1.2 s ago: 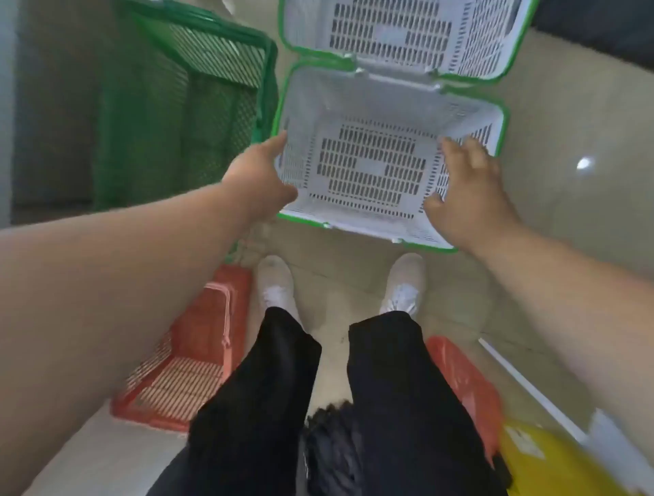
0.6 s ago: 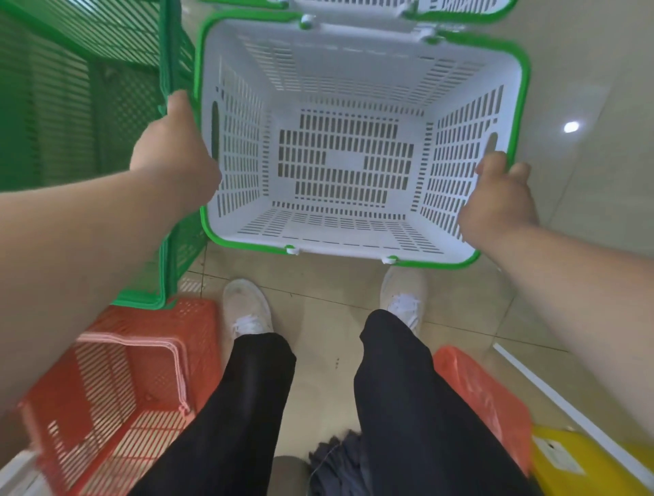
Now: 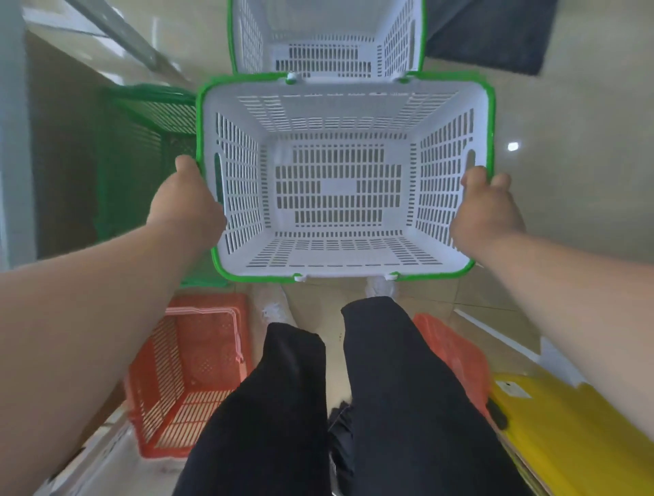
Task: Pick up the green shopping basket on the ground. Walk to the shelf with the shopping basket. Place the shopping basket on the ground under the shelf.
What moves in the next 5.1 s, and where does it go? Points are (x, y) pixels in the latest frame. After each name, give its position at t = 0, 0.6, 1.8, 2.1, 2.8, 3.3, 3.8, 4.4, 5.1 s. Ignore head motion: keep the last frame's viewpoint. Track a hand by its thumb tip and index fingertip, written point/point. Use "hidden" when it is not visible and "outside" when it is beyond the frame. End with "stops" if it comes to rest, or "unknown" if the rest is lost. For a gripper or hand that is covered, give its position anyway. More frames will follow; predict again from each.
white shopping basket with green handles: (342, 179) (302, 52) (325, 54) (320, 39) outside (70, 171) (98, 234) (185, 222) (207, 221)
left hand: (210, 205)/(192, 181) (147, 61)/(123, 19) (241, 65)/(235, 67) (226, 56)/(227, 56) (47, 68)/(36, 46) (48, 294)/(48, 283) (125, 332)/(120, 325) (188, 307)/(196, 304) (220, 294)/(214, 307)
right hand: (470, 215)/(471, 186) (445, 106)/(482, 13) (419, 69)/(422, 64) (425, 49)/(425, 47) outside (159, 6)/outside (105, 88)/(97, 77) (196, 109)/(189, 101) (224, 130)/(220, 126)

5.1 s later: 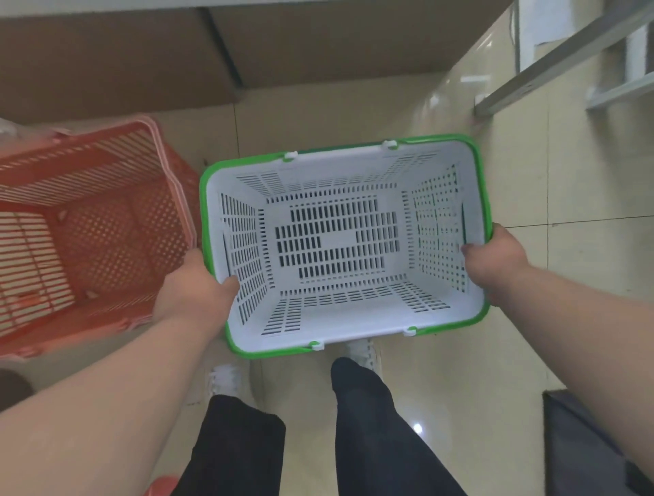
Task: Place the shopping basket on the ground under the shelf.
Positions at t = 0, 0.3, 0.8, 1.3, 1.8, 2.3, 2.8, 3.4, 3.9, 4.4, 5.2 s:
white shopping basket with green handles: (342, 243) (353, 245) (388, 261) (304, 282) outside outside outside outside outside outside outside
left hand: (232, 277)/(208, 269) (234, 276)/(217, 271) (271, 286)/(266, 283) (16, 356)/(14, 355) outside outside outside outside outside outside outside
right hand: (469, 244)/(470, 236) (486, 252)/(482, 244) (520, 269)/(516, 260) (598, 291)/(583, 277) (132, 230)/(147, 204) (51, 225)/(44, 215) (134, 239)/(152, 228) (67, 258)/(71, 231) outside outside outside

